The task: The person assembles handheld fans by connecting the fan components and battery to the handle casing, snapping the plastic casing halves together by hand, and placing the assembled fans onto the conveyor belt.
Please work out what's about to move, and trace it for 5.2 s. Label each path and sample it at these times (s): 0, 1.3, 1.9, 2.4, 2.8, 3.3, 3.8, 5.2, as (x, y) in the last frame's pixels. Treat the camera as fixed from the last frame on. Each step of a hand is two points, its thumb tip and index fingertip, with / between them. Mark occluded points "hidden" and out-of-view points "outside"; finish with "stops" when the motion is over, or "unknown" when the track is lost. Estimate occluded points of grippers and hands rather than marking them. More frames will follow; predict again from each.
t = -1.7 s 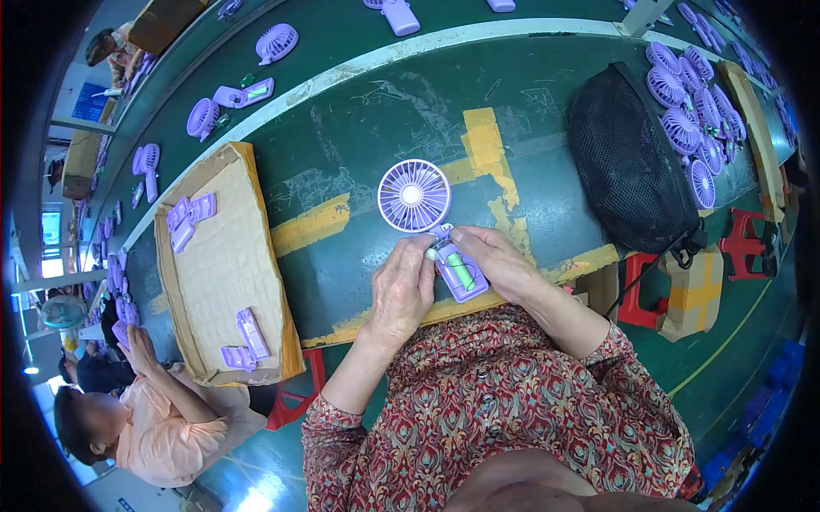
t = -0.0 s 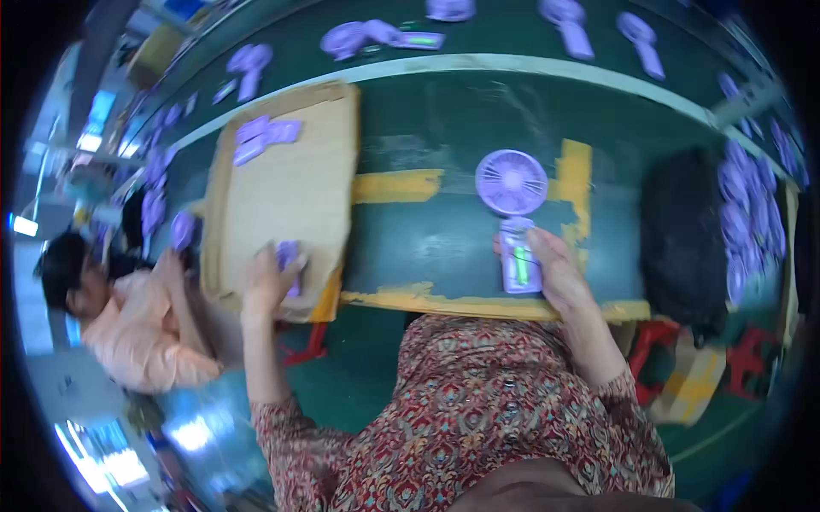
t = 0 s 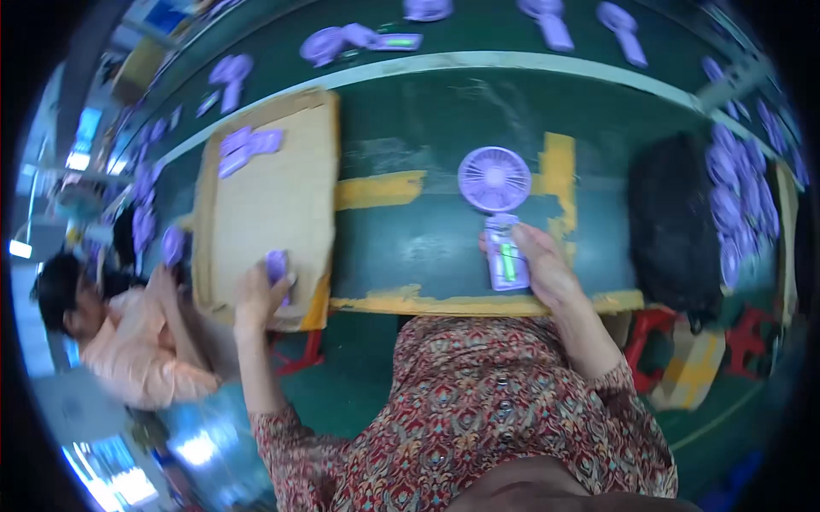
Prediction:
purple handheld fan: (500, 209) (513, 206) (513, 204) (517, 203) (524, 199) (523, 199) (519, 201) (534, 205)
purple handle cover: (277, 270) (447, 232) (447, 232) (449, 237) (501, 254) (501, 252) (503, 253) (511, 258)
left hand: (284, 277)/(267, 268) (487, 272)/(472, 252) (464, 274)/(453, 248) (440, 273)/(415, 252) (487, 297)/(469, 247) (488, 297)/(465, 244) (484, 296)/(469, 248) (506, 285)/(496, 266)
right hand: (515, 229)/(494, 230) (510, 230)/(491, 230) (509, 230)/(488, 229) (511, 231)/(491, 225) (514, 254)/(491, 226) (508, 261)/(487, 227) (500, 269)/(486, 225) (511, 242)/(505, 219)

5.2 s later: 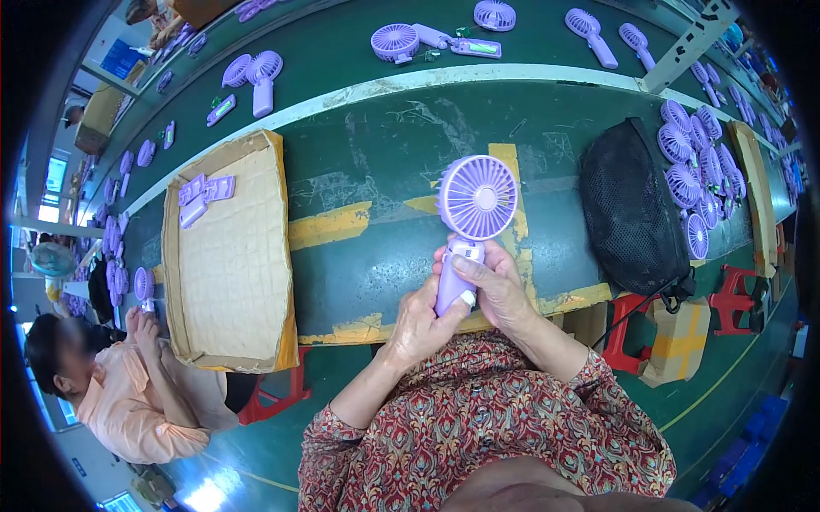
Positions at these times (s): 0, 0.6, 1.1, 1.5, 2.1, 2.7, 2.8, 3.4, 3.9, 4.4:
purple handheld fan: (471, 224) (376, 57) (400, 14) stops
purple handheld fan: (407, 44) (407, 44) (407, 44) outside (481, 30) (434, 256) (447, 264) (427, 251) (435, 233) (438, 235)
purple handle cover: (457, 278) (359, 90) (393, 39) stops
left hand: (463, 300)/(452, 283) (361, 108)/(343, 109) (413, 44)/(388, 45) (451, 49)/(433, 48) (420, 71)/(419, 58) (401, 252)/(430, 219) (429, 277)/(442, 234) (412, 246)/(408, 219) (444, 280)/(439, 251) (435, 274)/(437, 259)
right hand: (459, 260)/(451, 238) (427, 197)/(422, 191) (425, 204)/(419, 197) (426, 204)/(421, 194) (448, 191)/(456, 155) (470, 244)/(453, 257) (449, 263)/(441, 266) (438, 291)/(430, 284) (445, 263)/(443, 259) (446, 255)/(439, 265)

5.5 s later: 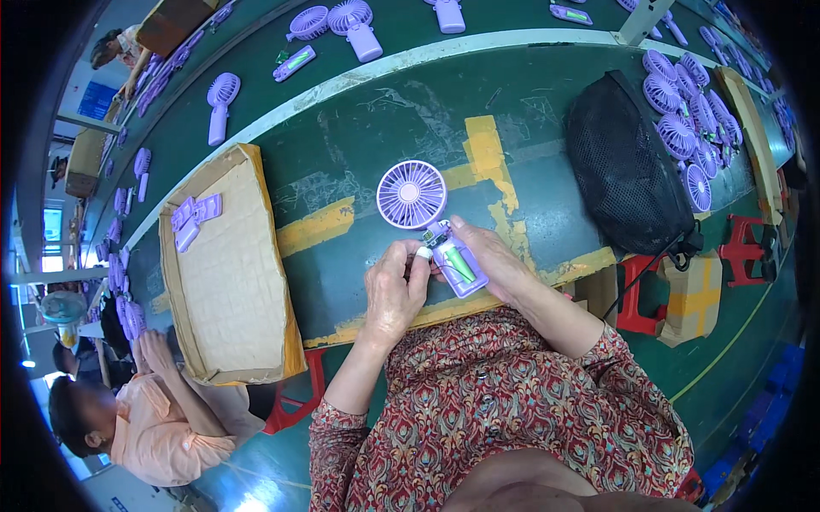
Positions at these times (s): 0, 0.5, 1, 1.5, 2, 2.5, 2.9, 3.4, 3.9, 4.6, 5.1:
purple handle cover: (209, 206) (209, 206) (209, 206) (209, 206) (209, 206) (209, 206) (209, 206) (209, 206) (199, 213) (313, 232) (386, 258)
left hand: (422, 255)/(418, 250) (423, 254)/(421, 252) (423, 258)/(421, 246) (433, 269)/(437, 241) (434, 267)/(440, 240) (429, 257)/(433, 232) (419, 267)/(413, 254) (446, 275)/(439, 274) (222, 208)/(212, 181) (322, 253)/(289, 225) (388, 287)/(363, 267)
right hand: (456, 216)/(434, 236) (452, 227)/(434, 238) (449, 232)/(431, 238) (443, 256)/(428, 241) (456, 233)/(436, 235) (452, 237)/(437, 243) (447, 232)/(432, 239) (451, 233)/(435, 234) (452, 226)/(436, 231) (446, 225)/(427, 230) (445, 227)/(425, 232)

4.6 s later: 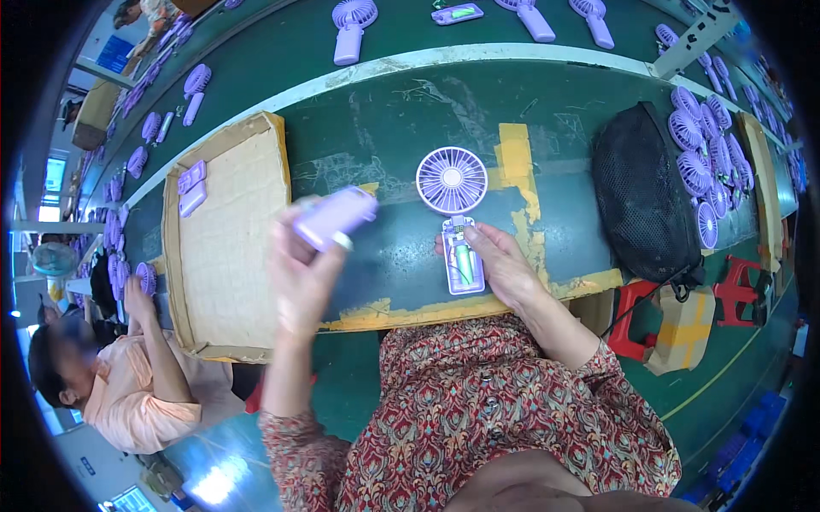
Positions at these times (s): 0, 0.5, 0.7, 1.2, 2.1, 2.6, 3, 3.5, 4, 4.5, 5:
purple handheld fan: (456, 207) (453, 211) (454, 211) (446, 214) (445, 215) (445, 218) (446, 218) (451, 218) (470, 214) (466, 210) (422, 150)
purple handle cover: (334, 218) (403, 253) (424, 257) (450, 263) (451, 266) (451, 268) (452, 269) (458, 268) (467, 272) (463, 265) (417, 200)
left hand: (342, 240)/(310, 206) (400, 282)/(377, 259) (431, 289)/(398, 270) (456, 298)/(424, 251) (453, 301)/(424, 257) (464, 304)/(429, 256) (463, 304)/(429, 258) (469, 303)/(435, 259) (471, 290)/(464, 275) (466, 286)/(459, 273) (416, 218)/(427, 212)
right hand: (468, 228)/(447, 230) (467, 230)/(445, 232) (467, 234)/(448, 230) (464, 259)/(444, 231) (467, 268)/(442, 231) (455, 255)/(442, 230) (457, 252)/(447, 233) (460, 253)/(448, 233) (468, 259)/(455, 235) (464, 253)/(453, 230) (475, 252)/(470, 210)

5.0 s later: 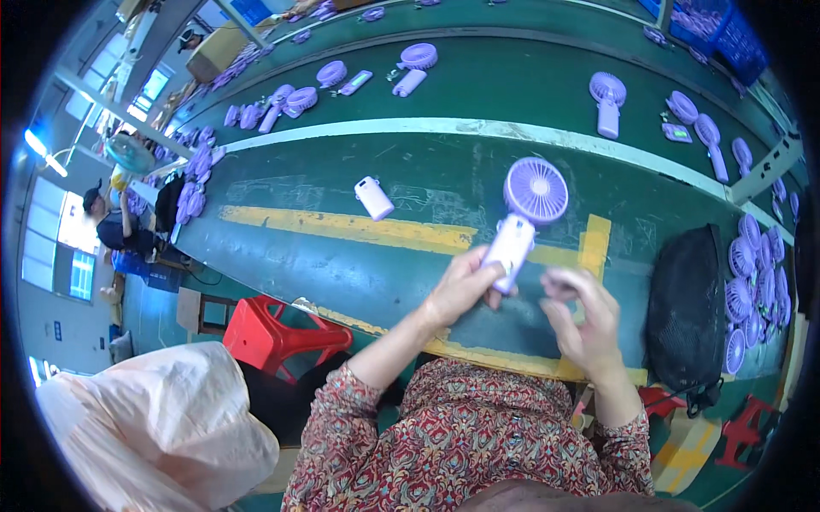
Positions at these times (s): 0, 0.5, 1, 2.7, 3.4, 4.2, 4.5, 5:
purple handheld fan: (527, 212) (508, 77) (604, 92) stops
purple handheld fan: (416, 63) (416, 63) (416, 63) (512, 188) (529, 230) (506, 244) (525, 277) (538, 281)
purple handle cover: (509, 252) (560, 170) (593, 108) stops
left hand: (504, 266)/(513, 264) (509, 98)/(497, 90) (457, 85)/(433, 73) (466, 207)/(496, 211) (509, 333)/(517, 327) (464, 216)/(465, 203) (484, 247)/(492, 220) (509, 255)/(506, 234)
right hand: (545, 306)/(554, 272) outside (680, 477)/(711, 497) outside (527, 304)/(538, 295) (543, 283)/(531, 278) (524, 298)/(515, 306) (517, 313)/(506, 309)

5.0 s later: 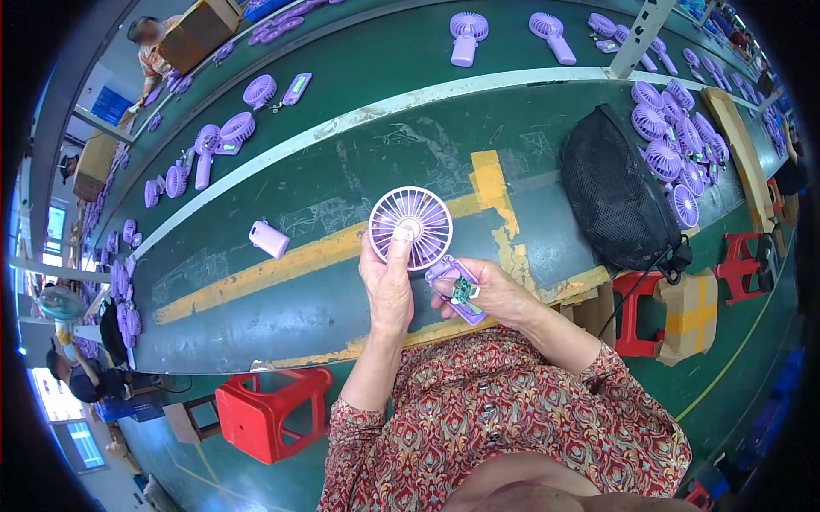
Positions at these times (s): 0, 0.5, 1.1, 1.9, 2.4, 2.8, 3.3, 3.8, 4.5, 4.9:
purple handheld fan: (423, 243) (427, 245) (439, 235) (438, 238) (437, 241) (438, 240) (438, 240) (436, 240) (430, 231) (428, 228)
left hand: (401, 231)/(393, 213) (409, 237)/(388, 215) (432, 275)/(430, 267) (435, 273)/(432, 270) (435, 276)/(431, 270) (436, 277)/(441, 256) (441, 287)/(447, 262) (440, 282)/(449, 260) (447, 263)/(448, 262) (451, 265)/(448, 261)
right hand: (439, 280)/(429, 281) (442, 272)/(440, 278) (452, 257)/(443, 264) (459, 246)/(442, 260) (457, 251)/(441, 260) (457, 255)/(441, 261) (451, 275)/(436, 267) (451, 272)/(438, 266) stops

